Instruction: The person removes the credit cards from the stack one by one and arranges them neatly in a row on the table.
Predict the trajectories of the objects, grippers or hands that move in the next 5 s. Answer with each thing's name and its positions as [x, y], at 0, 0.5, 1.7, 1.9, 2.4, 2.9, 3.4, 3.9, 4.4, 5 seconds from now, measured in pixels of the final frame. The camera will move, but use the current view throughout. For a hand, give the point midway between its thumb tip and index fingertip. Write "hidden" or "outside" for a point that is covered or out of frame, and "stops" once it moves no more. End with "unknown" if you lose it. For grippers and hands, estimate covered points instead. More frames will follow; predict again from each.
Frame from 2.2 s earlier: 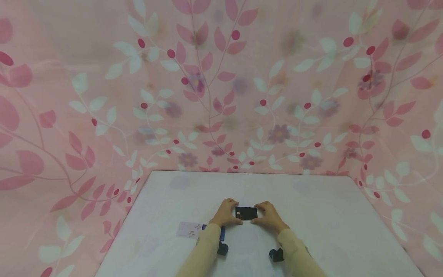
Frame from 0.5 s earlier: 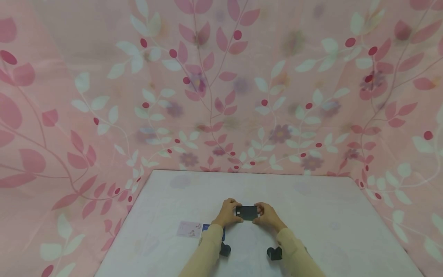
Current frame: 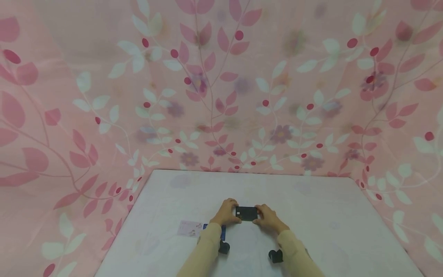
black credit card: [246, 213] [245, 212] [244, 227] [244, 228] stops
left hand: [239, 216] [237, 214] [233, 229] [232, 231] [232, 232] [232, 233] [231, 233] [230, 233] stops
right hand: [253, 215] [252, 214] [251, 230] [251, 231] [250, 231] [250, 233] stops

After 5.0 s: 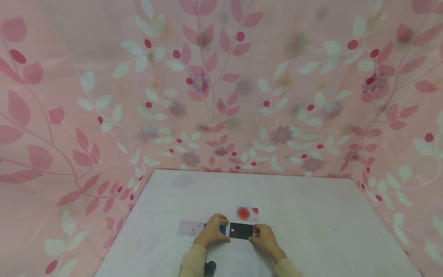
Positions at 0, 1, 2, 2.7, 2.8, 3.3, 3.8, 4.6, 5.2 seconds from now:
left hand: [228, 234] [223, 235] [227, 235] [226, 235] [226, 236] [226, 236] [225, 235] [232, 220] [239, 211]
right hand: [250, 235] [245, 235] [246, 236] [245, 236] [244, 236] [245, 237] [245, 237] [254, 222] [255, 214]

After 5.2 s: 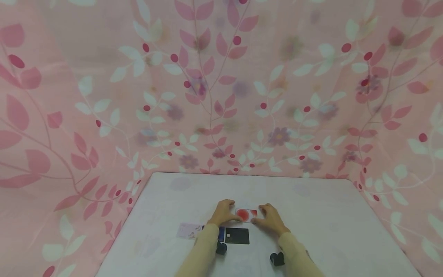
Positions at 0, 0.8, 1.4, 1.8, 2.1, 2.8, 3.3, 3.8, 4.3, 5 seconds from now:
white card with red circle: [246, 215] [246, 215] [247, 216] [247, 215] [247, 214] [254, 223] [259, 231] [263, 236] stops
left hand: [237, 212] [238, 216] [240, 218] [239, 218] [239, 217] [245, 225] [250, 234] [254, 238] stops
right hand: [254, 215] [252, 218] [253, 218] [253, 218] [253, 218] [261, 226] [266, 233] [270, 239] stops

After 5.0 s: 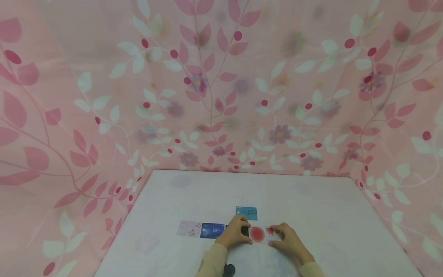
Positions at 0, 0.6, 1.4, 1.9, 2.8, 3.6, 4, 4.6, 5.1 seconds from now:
left hand: [251, 237] [251, 237] [251, 237] [251, 237] [251, 232] [238, 211] [239, 210] [241, 216] [240, 214]
right hand: [268, 238] [269, 237] [270, 238] [269, 239] [271, 230] [258, 209] [253, 211] stops

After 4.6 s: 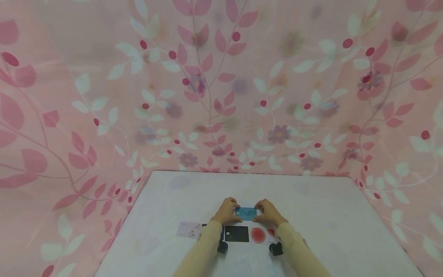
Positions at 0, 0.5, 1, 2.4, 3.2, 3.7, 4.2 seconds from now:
teal VIP card: [246, 213] [246, 213] [246, 212] [257, 218] [280, 225] [290, 228] [291, 232]
left hand: [240, 216] [240, 215] [240, 215] [250, 220] [272, 227] [282, 231] [283, 236]
right hand: [253, 216] [253, 215] [251, 215] [265, 219] [288, 227] [298, 231] [299, 236]

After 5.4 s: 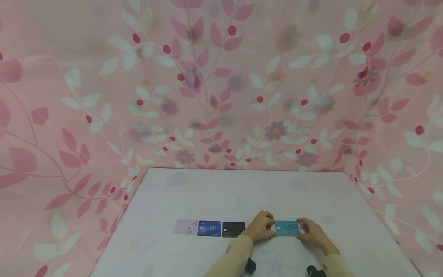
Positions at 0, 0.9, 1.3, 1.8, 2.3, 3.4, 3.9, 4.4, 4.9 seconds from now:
right hand: [296, 231] [293, 232] [292, 232] [291, 234] [288, 234] [291, 237] stops

